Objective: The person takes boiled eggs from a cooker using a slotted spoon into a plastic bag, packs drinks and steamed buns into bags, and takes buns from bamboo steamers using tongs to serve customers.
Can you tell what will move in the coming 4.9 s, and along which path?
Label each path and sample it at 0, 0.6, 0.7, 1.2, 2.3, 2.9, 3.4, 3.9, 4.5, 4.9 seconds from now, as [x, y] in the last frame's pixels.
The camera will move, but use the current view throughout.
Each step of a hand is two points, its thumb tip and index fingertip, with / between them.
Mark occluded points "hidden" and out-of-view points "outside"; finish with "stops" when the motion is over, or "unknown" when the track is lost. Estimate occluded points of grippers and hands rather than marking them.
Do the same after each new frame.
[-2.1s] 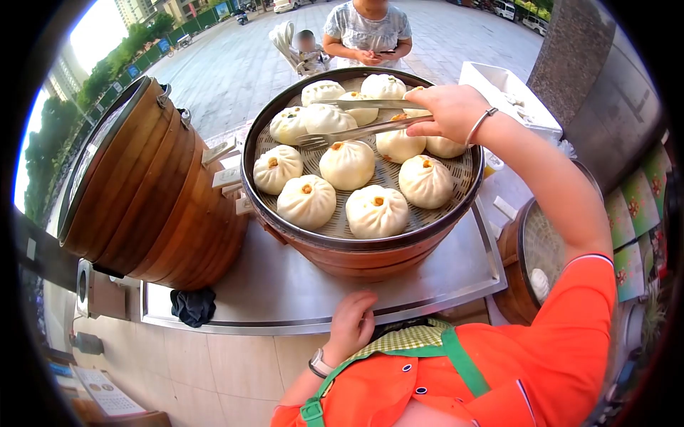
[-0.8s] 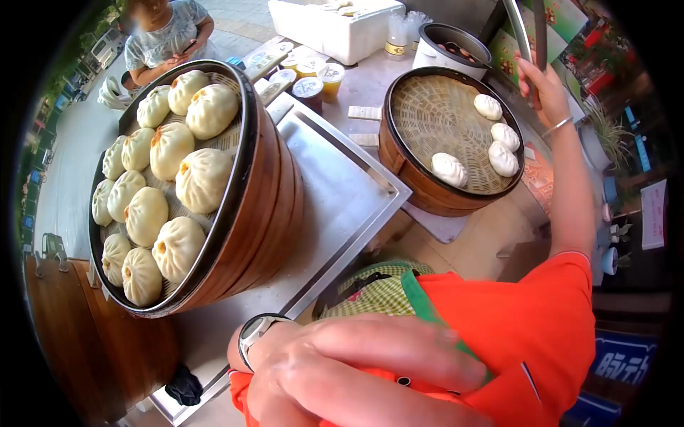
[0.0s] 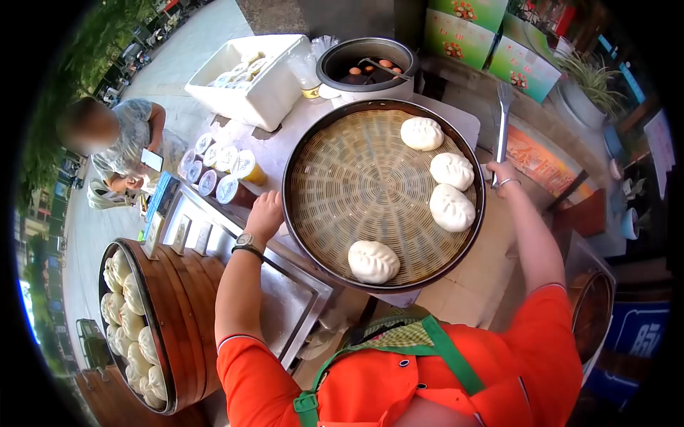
metal slotted tongs: [502, 130] [209, 113] [127, 137] [76, 207] hidden outside outside outside outside outside
bamboo steamer tray with woven mat: [383, 194] [149, 287] [129, 313] [104, 334] [99, 351] stops
oval pleated steamed bun: [421, 133] [66, 177] [62, 245] [69, 301] [74, 290] stops
oval pleated steamed bun: [451, 171] [121, 243] [67, 263] [75, 310] [78, 303] stops
oval pleated steamed bun: [452, 207] [113, 254] [96, 314] [89, 334] [90, 349] stops
oval pleated steamed bun: [373, 262] [113, 369] [122, 371] [123, 353] [113, 410] stops
left hand: [279, 205]/[280, 198] [83, 327]/[77, 312] [85, 361]/[79, 349] [107, 394]/[105, 387] outside outside outside outside outside outside
right hand: [487, 165]/[489, 162] [215, 54]/[227, 56] [122, 140]/[132, 143] [94, 220]/[97, 217] outside outside outside outside outside outside

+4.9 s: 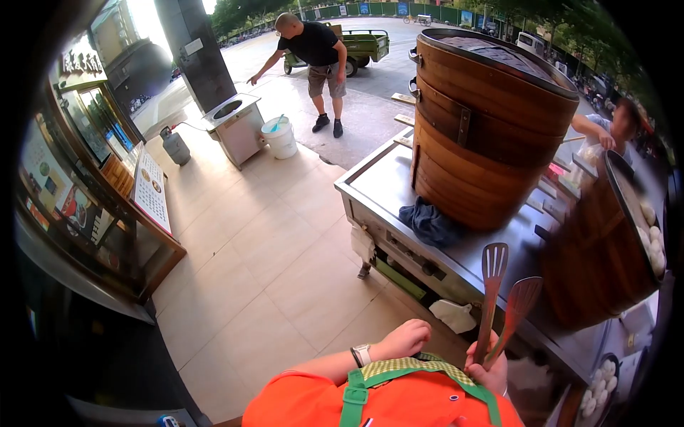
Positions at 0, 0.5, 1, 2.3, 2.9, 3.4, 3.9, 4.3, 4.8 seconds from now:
metal slotted tongs: [500, 307] [605, 356] hidden [658, 250] hidden hidden hidden [664, 266] [659, 260]
oval pleated steamed bun: [654, 237] [654, 237] [654, 237] [654, 237] hidden hidden [607, 404] stops
oval pleated steamed bun: [656, 259] [656, 259] [656, 259] [656, 254] hidden hidden [598, 417] stops
left hand: [424, 342]/[426, 339] [501, 368]/[501, 365] [528, 372]/[530, 369] [570, 316]/[576, 313] [571, 324]/[578, 321] [581, 347]/[590, 348] [592, 367]/[598, 365] [583, 350]/[589, 346] [553, 324]/[560, 321]
right hand: [470, 369]/[480, 334] [583, 386]/[595, 353] unknown

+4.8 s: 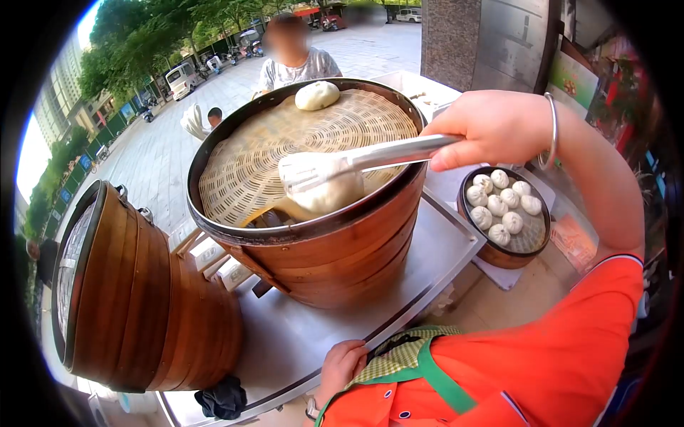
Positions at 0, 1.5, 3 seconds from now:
metal slotted tongs: [379, 156] [333, 100] [548, 199]
oval pleated steamed bun: [317, 95] [313, 92] [533, 215]
oval pleated steamed bun: [321, 181] [343, 103] [527, 236]
left hand: [365, 354]/[365, 349] [354, 354]/[352, 349] [405, 322]/[409, 314]
right hand: [440, 163]/[449, 151] [354, 109]/[380, 104] [529, 218]/[536, 218]

